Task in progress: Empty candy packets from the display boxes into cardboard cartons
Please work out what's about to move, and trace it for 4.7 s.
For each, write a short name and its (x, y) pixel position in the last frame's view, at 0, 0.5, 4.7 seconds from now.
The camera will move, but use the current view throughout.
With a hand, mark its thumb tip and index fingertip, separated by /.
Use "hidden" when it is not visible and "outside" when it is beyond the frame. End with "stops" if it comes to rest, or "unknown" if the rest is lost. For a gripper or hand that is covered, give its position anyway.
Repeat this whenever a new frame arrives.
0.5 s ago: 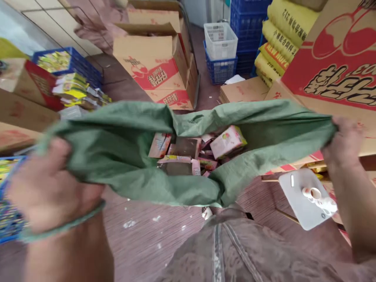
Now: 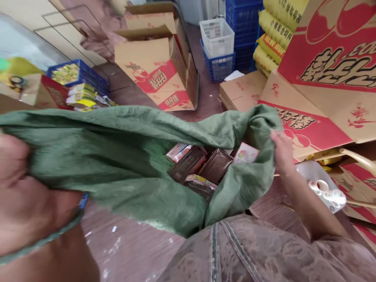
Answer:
green woven sack: (170, 164) (204, 167) (187, 178)
right hand: (267, 132)/(264, 138) (216, 191)/(217, 193) (178, 171)/(175, 168)

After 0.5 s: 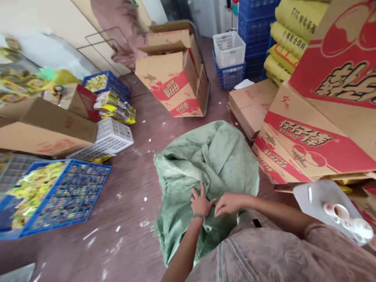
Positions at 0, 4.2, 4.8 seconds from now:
green woven sack: (206, 180) (190, 186) (194, 179)
right hand: (216, 210)/(217, 213) (182, 176)/(180, 173) (186, 167)/(185, 167)

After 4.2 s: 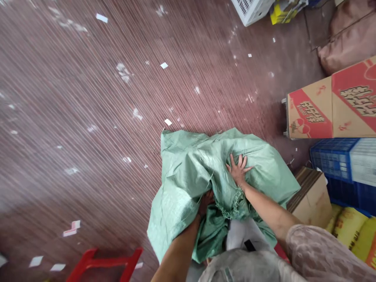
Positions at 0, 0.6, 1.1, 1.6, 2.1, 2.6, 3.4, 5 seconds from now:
green woven sack: (214, 188) (215, 170) (228, 171) (247, 172) (238, 162) (224, 156) (220, 155) (236, 157)
right hand: (227, 165)/(230, 156) (228, 149)/(226, 143) (267, 152)/(265, 145) (272, 150)/(269, 145) (243, 146)/(241, 146) (230, 142)/(230, 141) (217, 151)/(219, 147) (255, 156)/(258, 156)

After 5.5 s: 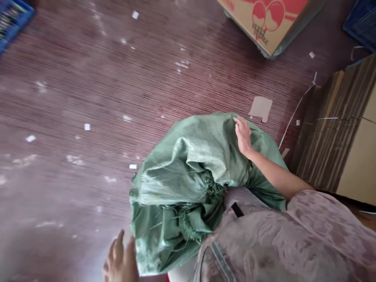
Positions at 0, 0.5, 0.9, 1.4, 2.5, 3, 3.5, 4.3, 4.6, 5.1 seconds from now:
green woven sack: (200, 180) (188, 185) (177, 173) (166, 166) (163, 168) (187, 160) (213, 152) (197, 148) (199, 147) (199, 152)
right hand: (231, 127)/(229, 120) (149, 153)/(162, 133) (146, 166)/(151, 150) (142, 156)/(151, 146) (138, 178)/(141, 168) unknown

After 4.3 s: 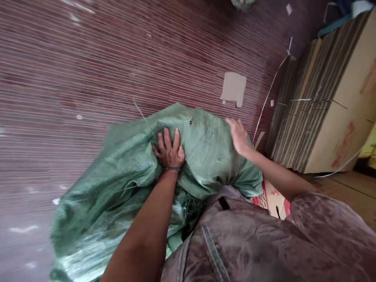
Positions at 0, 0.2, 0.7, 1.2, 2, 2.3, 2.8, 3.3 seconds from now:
green woven sack: (156, 184) (160, 177) (162, 179) (162, 201) (109, 231) (105, 242) (86, 267) outside
left hand: (183, 147)/(176, 132) (185, 145)/(177, 132) (188, 140)/(183, 127) outside (89, 279)/outside outside (92, 276)/(85, 279) outside
right hand: (223, 129)/(220, 121) (201, 136)/(209, 123) (201, 133)/(206, 121) (96, 214)/(84, 183) (40, 276)/(62, 240) outside/(49, 255) outside outside

